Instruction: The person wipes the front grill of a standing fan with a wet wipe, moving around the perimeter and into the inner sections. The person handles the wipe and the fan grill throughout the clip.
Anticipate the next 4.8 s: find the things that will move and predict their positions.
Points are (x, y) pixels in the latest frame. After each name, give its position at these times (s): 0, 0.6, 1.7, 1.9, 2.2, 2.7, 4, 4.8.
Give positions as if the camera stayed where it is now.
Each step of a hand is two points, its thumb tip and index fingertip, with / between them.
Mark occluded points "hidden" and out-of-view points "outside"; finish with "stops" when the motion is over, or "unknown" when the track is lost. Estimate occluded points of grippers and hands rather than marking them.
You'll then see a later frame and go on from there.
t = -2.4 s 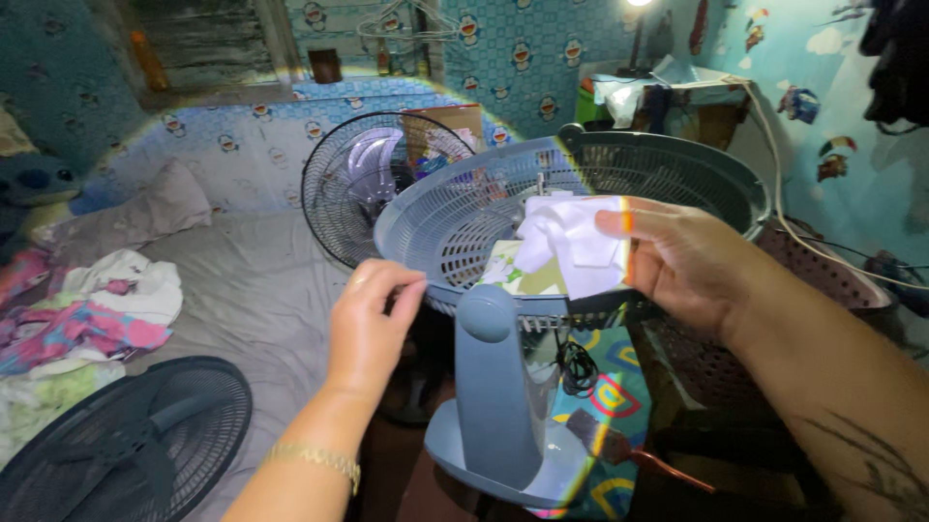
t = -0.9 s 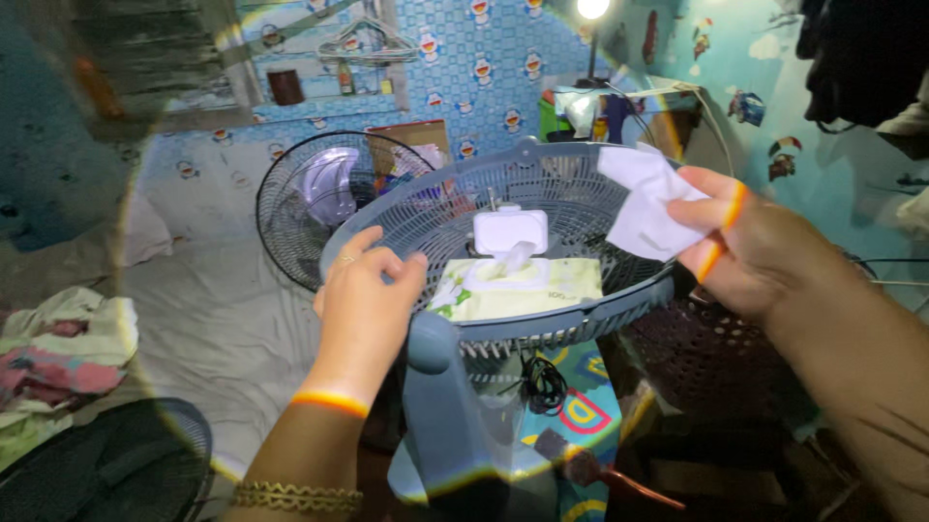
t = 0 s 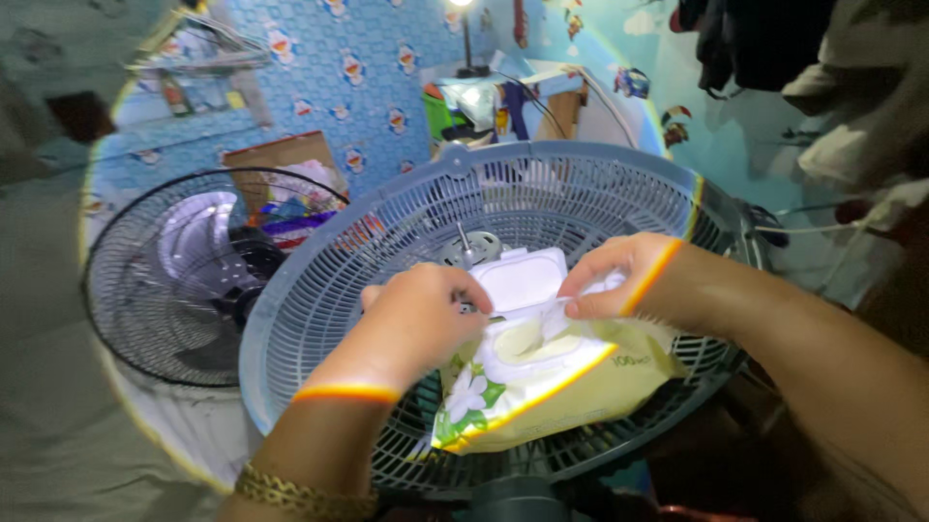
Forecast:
white wet wipe: (598, 287) (603, 296) (604, 271) (611, 287) (587, 296) hidden (652, 366) (710, 150)
green and white pack of wipes: (552, 377) (552, 377) (552, 377) (552, 377) (572, 382) (559, 381) (536, 385) (546, 369)
left hand: (475, 333)/(478, 320) (467, 328)/(473, 335) outside/(186, 500) (376, 396)/(344, 361) (559, 353)/(521, 332) (517, 331)/(503, 334) (524, 375)/(529, 357) (543, 323)/(539, 293)
right hand: (564, 315)/(570, 304) (575, 329)/(570, 316) (578, 304)/(582, 301) (592, 323)/(570, 319) (583, 334)/(573, 322) (569, 360)/(540, 341) (560, 345)/(589, 356) (736, 123)/(699, 120)

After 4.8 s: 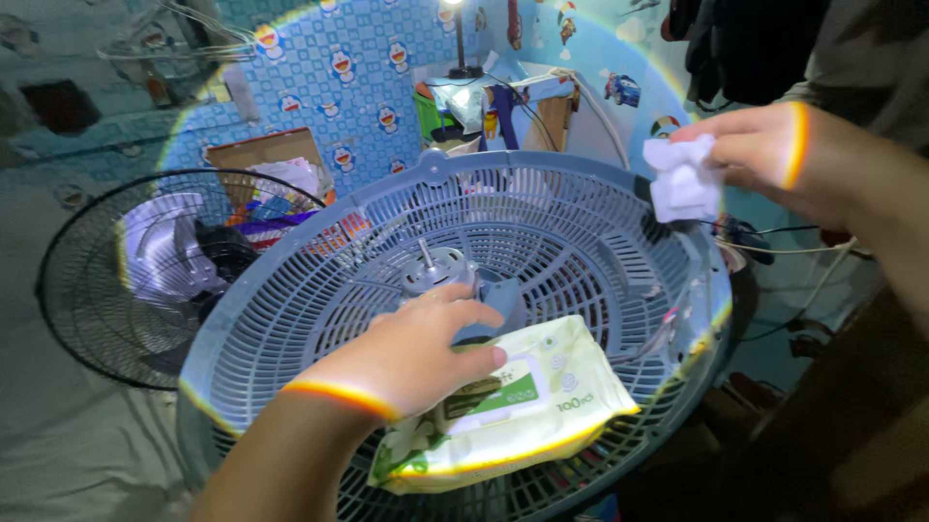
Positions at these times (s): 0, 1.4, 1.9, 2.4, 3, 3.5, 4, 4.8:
white wet wipe: (682, 180) (675, 215) (682, 206) (666, 201) (500, 292) (415, 376) (606, 298) (590, 266)
green and white pack of wipes: (501, 406) (508, 412) (508, 412) (508, 412) (508, 412) (508, 412) (508, 412) (473, 414)
left hand: (490, 365)/(493, 327) (667, 312)/(675, 295) (655, 265)/(653, 259) (621, 206)/(609, 208) outside outside (272, 512)/(238, 472) (654, 392)/(582, 379)
right hand: (709, 154)/(672, 148) (680, 218)/(676, 211) (691, 208)/(684, 198) (684, 194)/(672, 163) (518, 287)/(488, 280) (447, 364)/(425, 354) (641, 301)/(606, 267) (616, 241)/(575, 247)

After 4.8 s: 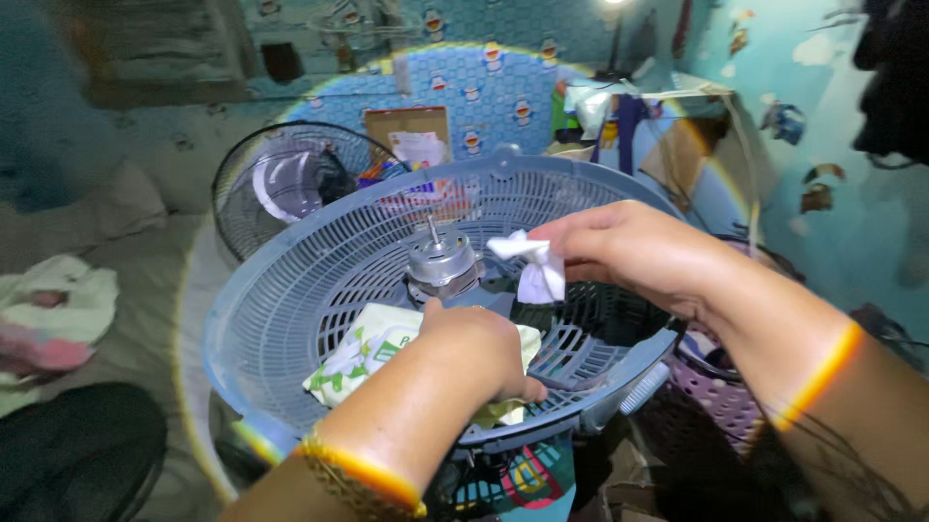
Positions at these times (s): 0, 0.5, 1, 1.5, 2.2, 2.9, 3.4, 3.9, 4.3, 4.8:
white wet wipe: (533, 265) (550, 261) (354, 260) (424, 330) outside outside outside (772, 359) (515, 248) (440, 294)
green and white pack of wipes: (414, 360) (390, 296) (198, 151) (389, 220) (783, 416) (575, 457) (550, 472) (516, 473) (483, 474) (483, 474)
left hand: (541, 402)/(496, 366) (395, 238)/(392, 246) (106, 113)/(135, 111) (301, 314)/(307, 254) (487, 333)/(473, 295) outside/(571, 511) outside/(520, 491) outside/(676, 486) (368, 324)/(381, 291) (380, 342)/(410, 296)
right hand: (560, 249)/(533, 245) (546, 225)/(537, 241) (348, 172)/(313, 224) (499, 155)/(363, 192) (870, 468)/(802, 422) (580, 469)/(555, 463) (565, 488)/(558, 508) (803, 356)/(782, 328) (528, 246)/(522, 228) (461, 303)/(458, 291)

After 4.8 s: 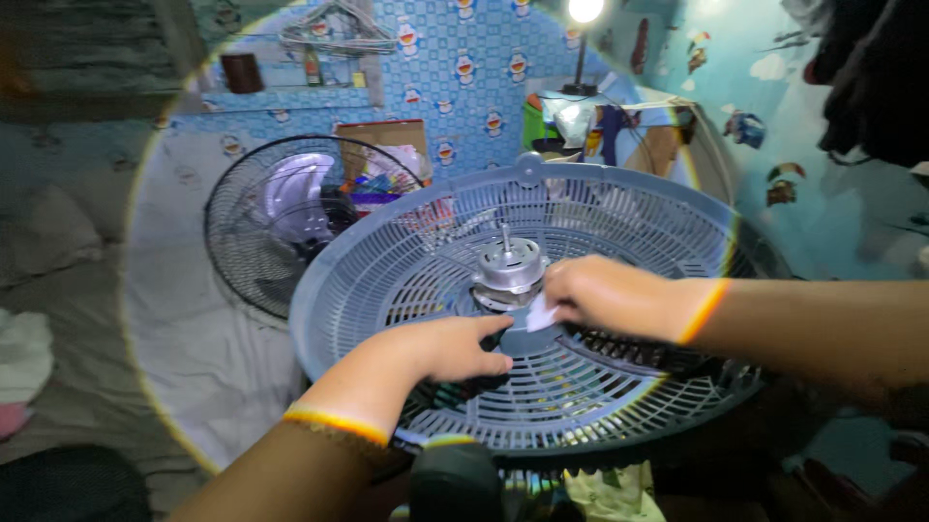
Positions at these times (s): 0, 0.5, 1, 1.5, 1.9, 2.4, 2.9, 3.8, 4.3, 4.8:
white wet wipe: (541, 312) (504, 332) (555, 315) (560, 310) (564, 307) (521, 343) (562, 271) (527, 351) (498, 332) (346, 256)
left hand: (507, 370)/(508, 318) (493, 356)/(487, 318) (492, 320)/(489, 298) (492, 351)/(487, 328) (495, 364)/(489, 321) (492, 362)/(491, 322) (469, 329)/(472, 303) (464, 334)/(486, 315) (395, 301)/(403, 286) (309, 285)/(336, 282)
right hand: (567, 317)/(561, 306) (535, 350)/(521, 339) (573, 309)/(570, 303) (564, 321)/(561, 329) (545, 290)/(546, 295) (525, 306)/(524, 307) (567, 269)/(555, 262) (538, 356)/(542, 353) (514, 336)/(500, 325) (354, 251)/(346, 255)

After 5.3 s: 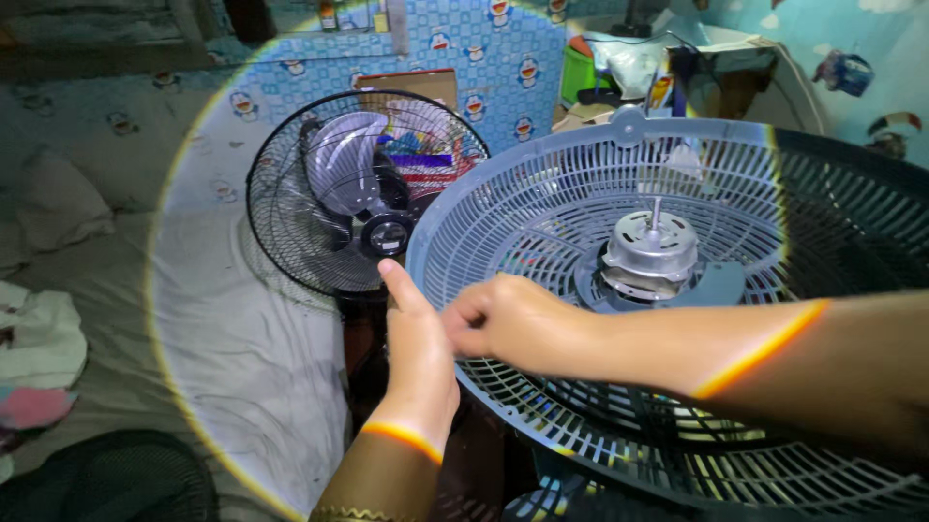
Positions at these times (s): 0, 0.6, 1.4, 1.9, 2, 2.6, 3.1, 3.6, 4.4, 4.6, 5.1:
white wet wipe: hidden hidden (462, 372) (534, 423) (511, 407) (585, 445) outside outside outside outside outside
left hand: (383, 271)/(407, 271) (362, 262)/(401, 269) (366, 258)/(388, 265) (400, 249)/(413, 265) (412, 253)/(412, 257) (473, 298)/(475, 289) (515, 320)/(521, 322) (543, 316)/(520, 325) (731, 340)/(662, 351) (744, 332)/(672, 355) (738, 333)/(678, 354)
right hand: (462, 344)/(458, 336) (454, 353)/(452, 344) (453, 361)/(444, 354) (549, 432)/(522, 419) (524, 416)/(500, 405) (591, 455)/(573, 446) outside outside outside outside outside

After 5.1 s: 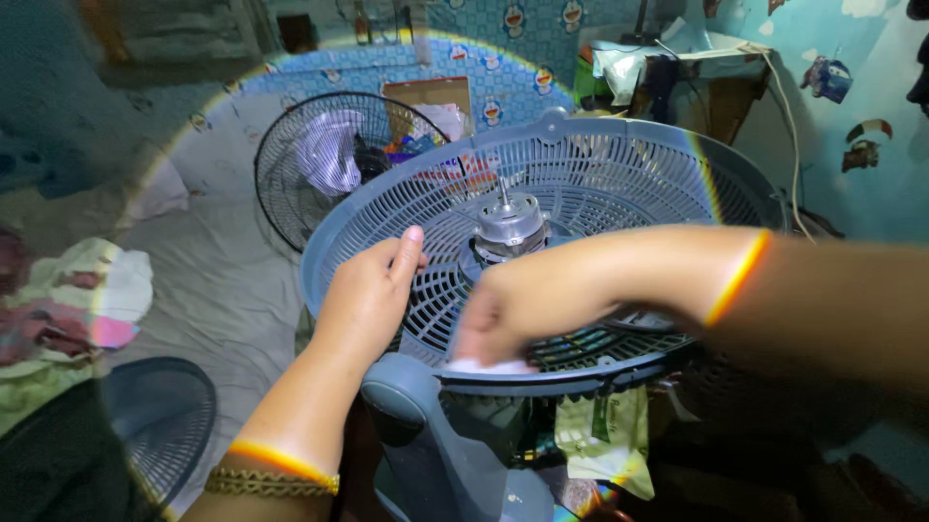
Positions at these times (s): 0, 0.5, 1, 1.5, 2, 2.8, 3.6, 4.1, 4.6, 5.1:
white wet wipe: (489, 367) (650, 337) (719, 328) (716, 317) (752, 265) (758, 272) (700, 306) (700, 315) (685, 323) (700, 287)
left hand: (417, 232)/(419, 260) (443, 240)/(444, 269) (581, 272)/(562, 281) (581, 270)/(560, 283) (580, 281)/(559, 292) (581, 284)/(559, 293) (698, 355)/(628, 286) (690, 348)/(610, 250) (680, 349)/(608, 268) (692, 346)/(608, 262)
right hand: (482, 372)/(472, 373) (651, 330)/(625, 339) (707, 327)/(685, 341) (703, 316)/(702, 331) (751, 258)/(745, 263) (786, 283)/(765, 285) (737, 285)/(716, 295) (704, 307)/(683, 331) (710, 299)/(690, 331) (727, 250)/(716, 265)

